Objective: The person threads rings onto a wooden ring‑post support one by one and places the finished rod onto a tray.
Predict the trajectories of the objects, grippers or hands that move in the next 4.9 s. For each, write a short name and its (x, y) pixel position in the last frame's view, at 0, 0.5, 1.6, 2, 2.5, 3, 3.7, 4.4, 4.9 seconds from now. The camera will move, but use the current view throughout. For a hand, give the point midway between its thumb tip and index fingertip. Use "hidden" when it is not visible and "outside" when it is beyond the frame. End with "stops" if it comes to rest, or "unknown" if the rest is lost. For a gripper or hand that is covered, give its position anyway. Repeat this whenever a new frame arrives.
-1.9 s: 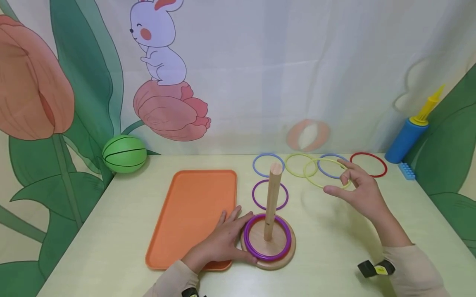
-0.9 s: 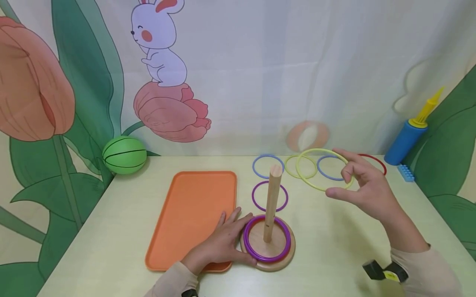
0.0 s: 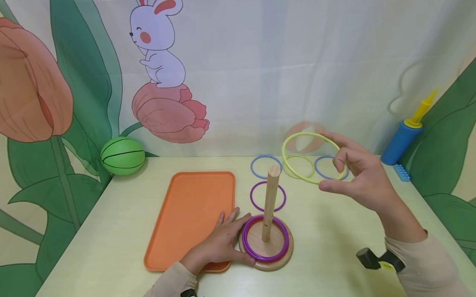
yellow plastic ring: (314, 158) (297, 159) (282, 191) (280, 200) (281, 209) (279, 213) (279, 218) (277, 228) (274, 234)
right hand: (322, 177) (308, 179) (295, 209) (292, 218) (292, 225) (290, 228) (290, 233) (288, 240) (284, 244)

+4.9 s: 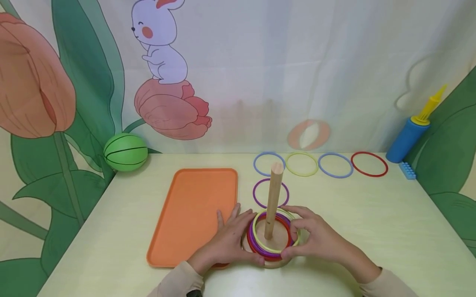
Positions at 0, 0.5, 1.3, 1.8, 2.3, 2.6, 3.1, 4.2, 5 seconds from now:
right hand: (286, 241) (282, 241) (281, 241) (276, 239) (273, 232) (272, 230) (272, 231) (271, 231) (286, 196)

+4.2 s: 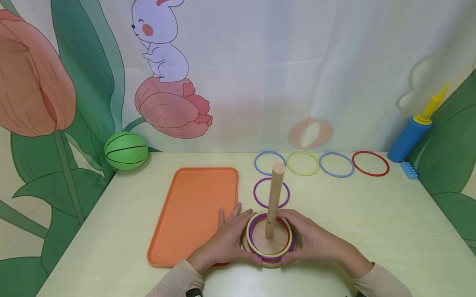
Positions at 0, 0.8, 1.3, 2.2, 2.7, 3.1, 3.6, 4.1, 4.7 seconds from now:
purple plastic ring: (271, 192) (271, 192) (280, 197) (288, 199) (287, 194) (288, 188) (290, 182) (290, 180) (294, 176)
right hand: (272, 231) (286, 195) (285, 206) (291, 207) (292, 202) (293, 197) (296, 190) (298, 188) (302, 186)

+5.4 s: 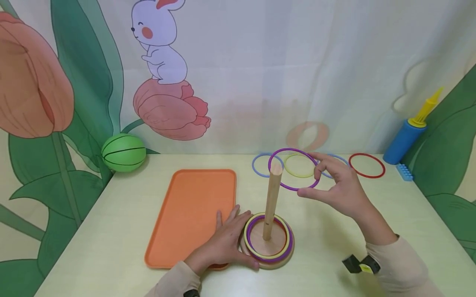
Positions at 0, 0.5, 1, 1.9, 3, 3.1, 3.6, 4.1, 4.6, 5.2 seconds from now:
purple plastic ring: (295, 169) (296, 156) (299, 146) (280, 168) (270, 221) (271, 223) (269, 227) (268, 231) stops
right hand: (304, 185) (306, 174) (310, 166) (297, 189) (285, 233) (285, 236) (283, 240) (280, 243) stops

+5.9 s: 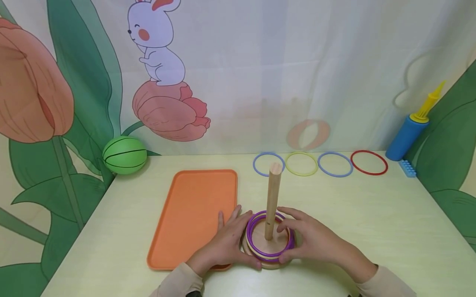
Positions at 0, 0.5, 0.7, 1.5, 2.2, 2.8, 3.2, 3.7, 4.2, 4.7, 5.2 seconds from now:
red plastic ring: (369, 163) (369, 163) (369, 163) (369, 163) (366, 189) (356, 205) (352, 202) (348, 199) (344, 192) (339, 189) (336, 183)
right hand: (276, 240) (282, 219) (287, 208) (344, 172) (355, 201) (351, 214) (347, 211) (344, 207) (342, 201) (338, 199) (336, 195)

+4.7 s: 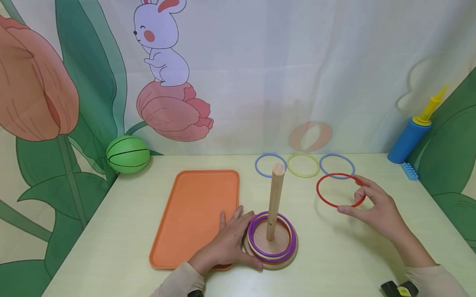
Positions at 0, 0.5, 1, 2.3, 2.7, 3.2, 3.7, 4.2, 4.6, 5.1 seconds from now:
red plastic ring: (341, 191) (339, 185) (338, 177) (328, 165) (324, 159) (310, 158) (293, 176) (288, 196) (284, 207) (280, 218)
right hand: (340, 201) (338, 197) (338, 192) (334, 183) (330, 181) (317, 179) (307, 197) (300, 217) (297, 225) (292, 235)

